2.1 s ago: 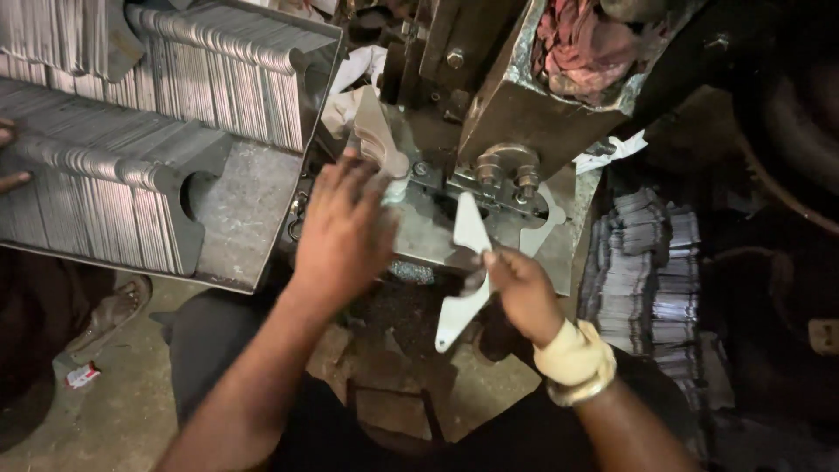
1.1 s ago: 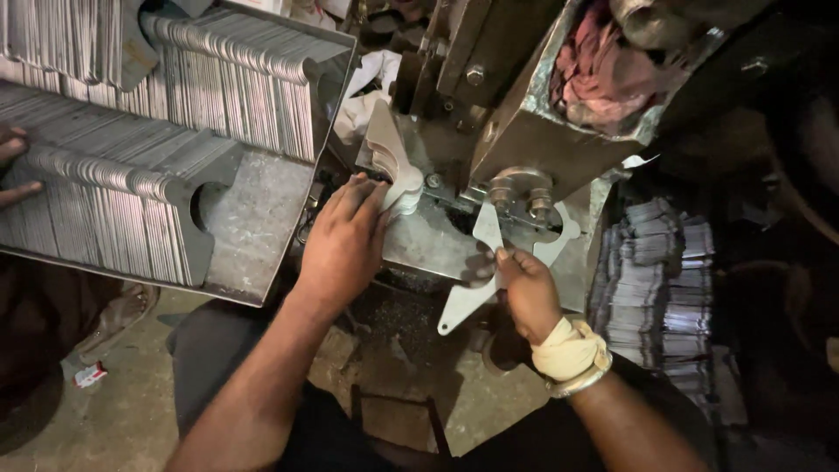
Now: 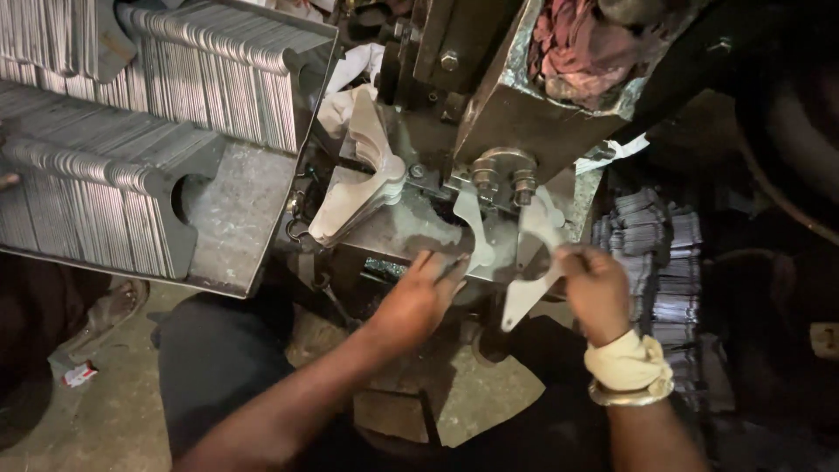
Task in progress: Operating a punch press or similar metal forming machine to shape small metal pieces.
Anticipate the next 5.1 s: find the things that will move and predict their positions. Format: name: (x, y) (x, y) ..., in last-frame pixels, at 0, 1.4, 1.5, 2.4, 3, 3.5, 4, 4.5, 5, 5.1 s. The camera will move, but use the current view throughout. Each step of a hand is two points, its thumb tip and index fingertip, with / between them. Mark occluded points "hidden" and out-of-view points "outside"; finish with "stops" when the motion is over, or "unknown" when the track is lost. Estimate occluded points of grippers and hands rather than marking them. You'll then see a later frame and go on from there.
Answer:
notched silver metal plate: (553, 260) (554, 231) (554, 231) (554, 231) (554, 231) (554, 231) (554, 231) hidden hidden hidden
notched silver metal plate: (480, 249) (478, 277) (478, 266) (485, 267) (478, 253) (485, 251) (574, 254) (559, 222) stops
notched silver metal plate: (388, 168) (388, 168) (388, 168) (388, 168) (401, 184) (467, 276) (486, 250) (490, 255) (485, 248) (479, 254)
left hand: (456, 291)/(464, 265) (394, 241)/(392, 203) (373, 213)/(366, 179) (367, 210)/(369, 180) (380, 222)/(386, 195) (429, 317)/(445, 288) (459, 296)/(472, 264) (463, 298)/(475, 264) (465, 303)/(475, 271) (461, 309)/(469, 273)
right hand: (561, 254)/(552, 251) (485, 266)/(472, 269) (483, 245)/(468, 251) (490, 255)/(475, 260) (484, 235)/(471, 241) (486, 240)/(482, 250) (576, 250)/(571, 249) (583, 219)/(592, 207) (480, 288)/(472, 255) (482, 292)/(475, 265)

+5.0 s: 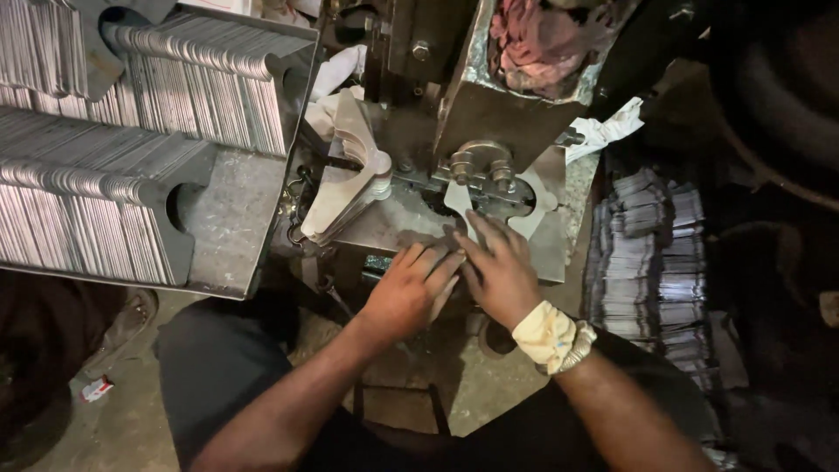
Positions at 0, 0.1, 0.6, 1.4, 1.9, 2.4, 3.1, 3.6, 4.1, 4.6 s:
notched silver metal plate: (468, 231) (460, 236) (466, 236) (485, 254) (546, 199) (536, 195) stops
notched silver metal plate: (375, 163) (375, 163) (377, 163) (465, 246) (473, 233) (474, 234) (472, 237) (469, 234) (502, 257) (563, 227)
notched silver metal plate: hidden hidden hidden (378, 161) (378, 161) (378, 161) (375, 156) (405, 197) (470, 245) (472, 238)
left hand: (453, 287)/(459, 254) (448, 292)/(453, 256) (361, 200)/(356, 168) (436, 293)/(452, 262) (445, 279)/(463, 242) (449, 285)/(464, 248) (356, 198)/(349, 166) (378, 226)/(382, 196) (449, 293)/(457, 258) (445, 290)/(459, 251)
right hand: (467, 272)/(456, 238) (468, 274)/(458, 248) (473, 221)/(462, 229) (499, 247)/(493, 247) (554, 189)/(557, 185) (512, 244)/(503, 220) (476, 221)/(464, 230) (473, 215)/(463, 221) (515, 246)/(509, 243) (570, 212)/(564, 216)

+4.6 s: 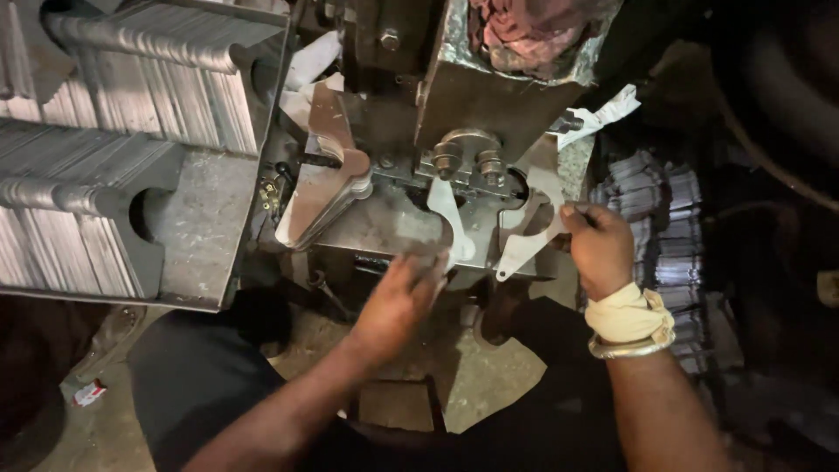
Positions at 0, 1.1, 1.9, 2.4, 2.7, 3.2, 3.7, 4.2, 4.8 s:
notched silver metal plate: (557, 223) (543, 190) (543, 190) (543, 190) hidden hidden hidden hidden hidden
notched silver metal plate: (459, 241) (451, 230) (457, 232) (467, 236) (540, 225) (538, 191) stops
notched rusty metal plate: (351, 164) (351, 164) (354, 159) (455, 258) (462, 227) (457, 235) (461, 229) (468, 241) (463, 233)
notched rusty metal plate: hidden hidden hidden (354, 160) (354, 160) (354, 160) (354, 160) (354, 160) (387, 196)
left hand: (432, 296)/(445, 255) (438, 296)/(449, 262) (335, 197)/(332, 170) (416, 300)/(428, 269) (426, 281)/(441, 248) (437, 279)/(444, 246) (431, 288)/(447, 251) (347, 204)/(331, 165) (366, 241)/(371, 203)
right hand: (564, 207)/(559, 211) (455, 271)/(443, 240) (458, 208)/(447, 220) (473, 223)/(464, 227) (546, 222)/(542, 222) (549, 184)/(557, 175) (456, 268)/(448, 233) (472, 224)/(462, 232) (465, 213)/(456, 224)

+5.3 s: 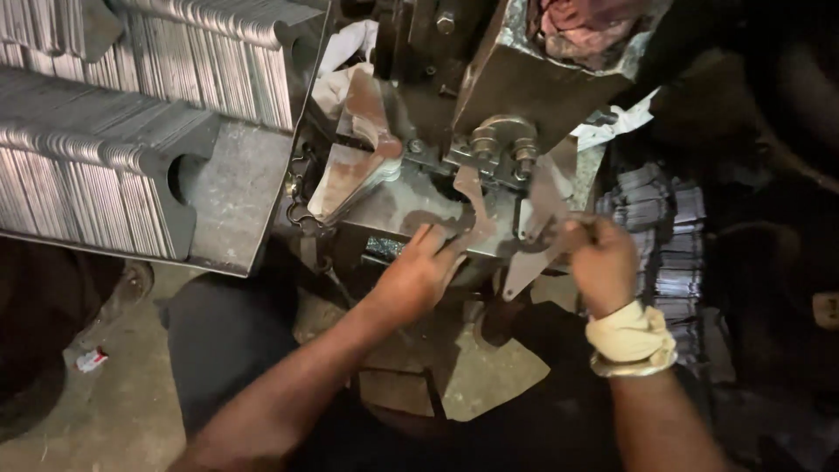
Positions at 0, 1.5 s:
notched rusty metal plate: (561, 236) (560, 186)
left hand: (457, 268)/(467, 237) (367, 190)/(358, 156)
right hand: (563, 225)/(561, 220) (487, 224)/(474, 231)

